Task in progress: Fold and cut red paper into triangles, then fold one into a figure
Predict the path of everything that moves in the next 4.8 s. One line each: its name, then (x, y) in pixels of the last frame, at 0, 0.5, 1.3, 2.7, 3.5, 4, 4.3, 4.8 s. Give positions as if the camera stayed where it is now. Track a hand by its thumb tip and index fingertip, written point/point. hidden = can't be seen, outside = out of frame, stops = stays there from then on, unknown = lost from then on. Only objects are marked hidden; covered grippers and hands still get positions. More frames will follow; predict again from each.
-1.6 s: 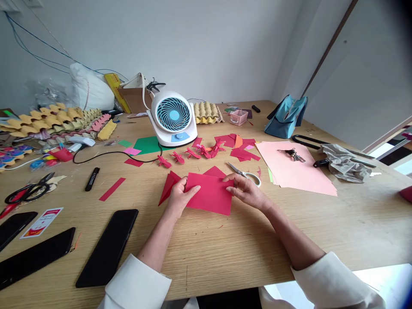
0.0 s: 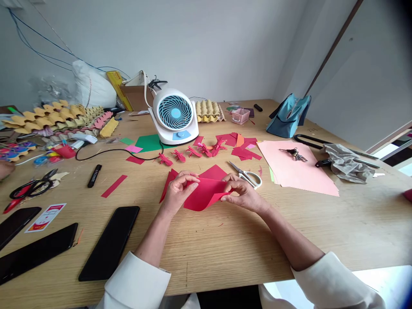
red paper sheet: (205, 193) (208, 202) (209, 197) (212, 193) (214, 191) stops
left hand: (198, 184)/(200, 183) (201, 193)/(212, 194) (206, 188)/(206, 192) stops
right hand: (222, 200)/(224, 198) (219, 200)/(223, 198) (224, 189)/(227, 190) (228, 182)/(227, 178) (231, 177)/(230, 177) stops

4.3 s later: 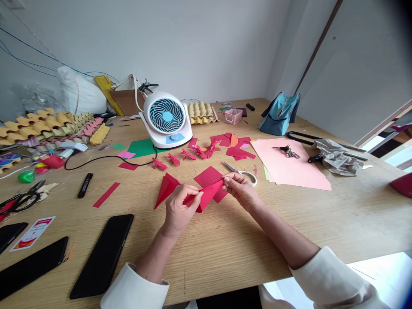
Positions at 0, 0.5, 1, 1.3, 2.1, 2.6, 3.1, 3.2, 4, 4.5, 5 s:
red paper sheet: (209, 195) (208, 193) (206, 195) (206, 197) (208, 222) (208, 223) (216, 216) (218, 216) (207, 217) stops
left hand: (199, 194)/(198, 196) (199, 192)/(197, 195) (199, 191)/(196, 191) (199, 191)/(197, 185) (207, 209)/(208, 209) (207, 210)/(211, 209) (218, 220)/(217, 218) (222, 228)/(219, 217) (226, 242)/(222, 215) stops
right hand: (225, 179)/(224, 179) (226, 178)/(225, 180) (224, 179)/(224, 182) (222, 182)/(223, 182) (229, 206)/(220, 211) (229, 208)/(219, 213) (235, 204)/(226, 209) (243, 207)/(231, 208) (240, 225)/(226, 218) (239, 228)/(223, 219) (237, 228)/(223, 218)

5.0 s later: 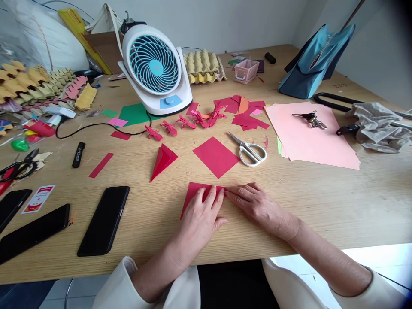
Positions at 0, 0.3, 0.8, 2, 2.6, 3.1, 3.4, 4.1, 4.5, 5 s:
red paper sheet: (203, 193) (203, 193) (203, 195) (202, 198) (204, 199) (205, 199) (205, 202) (213, 199) (214, 196) (221, 187)
left hand: (225, 219)/(222, 191) (226, 220)/(223, 192) (233, 226)/(224, 192) (237, 227)/(220, 194) (215, 247)/(200, 212) (211, 250)/(200, 214) (195, 229)/(188, 204) (204, 205)/(202, 207) (203, 212)/(205, 215) (208, 186)/(204, 164)
right hand: (237, 206)/(222, 195) (238, 206)/(223, 196) (237, 209)/(223, 195) (235, 216)/(226, 194) (236, 213)/(230, 192) (237, 212)/(231, 190) (236, 212)/(232, 191) (239, 209)/(233, 190) (241, 210)/(237, 181) (239, 197)/(242, 195)

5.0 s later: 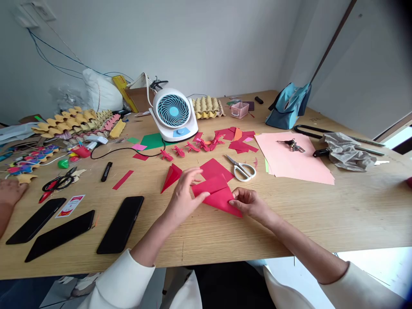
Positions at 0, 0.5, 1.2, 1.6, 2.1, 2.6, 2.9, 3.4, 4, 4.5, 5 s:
red paper sheet: (216, 193) (210, 166) (210, 173) (210, 176) (202, 173) (207, 167) (201, 171) (199, 176) (205, 174) (199, 177) (191, 168)
white-handled scissors: (240, 167) (240, 167) (240, 167) (240, 167) (240, 167) (240, 167) (240, 167) (240, 167) (240, 167) (238, 166) (227, 166)
left hand: (206, 192)/(204, 176) (206, 174)/(205, 175) (201, 174)/(199, 180) (196, 172)/(195, 177) (188, 169)/(186, 173) (208, 180)/(205, 186) (191, 171)/(190, 174) (184, 168)/(183, 170) (196, 174)/(196, 172) (193, 173)/(195, 167) (186, 170)/(184, 161)
right hand: (229, 201)/(233, 202) (212, 176)/(214, 175) (206, 190)/(216, 193) (207, 189)/(215, 191) (205, 192)/(214, 195) (205, 188)/(211, 192) (205, 196)/(213, 198) (205, 203)/(208, 205) (217, 184)/(217, 185) (241, 171)/(244, 169) (227, 175)/(230, 177)

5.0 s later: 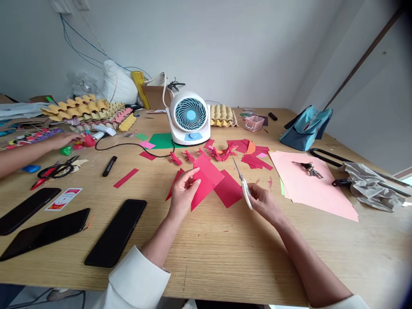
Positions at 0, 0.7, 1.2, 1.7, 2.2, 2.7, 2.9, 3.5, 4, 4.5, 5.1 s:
white-handled scissors: (243, 182) (236, 208) (233, 208) (233, 207) stops
right hand: (243, 192)/(244, 194) (232, 215)/(238, 221) (231, 214)/(233, 222) (232, 211)/(232, 222) (231, 212)/(232, 222) (231, 213)/(232, 223) (231, 212)/(232, 223) (231, 211)/(234, 222) stops

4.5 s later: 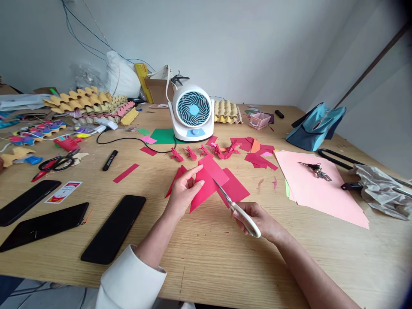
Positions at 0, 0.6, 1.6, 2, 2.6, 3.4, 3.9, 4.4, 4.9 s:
red paper sheet: (208, 180) (209, 181) (213, 184) (214, 186) (218, 189) (218, 189) (220, 191) (221, 192) (222, 195)
left hand: (204, 182)/(201, 166) (205, 182)/(202, 167) (210, 185)/(207, 169) (211, 186)/(207, 169) (216, 190)/(209, 169) (215, 189)/(212, 179) (216, 191)/(215, 181) (217, 192)/(216, 183) (219, 195)/(219, 185)

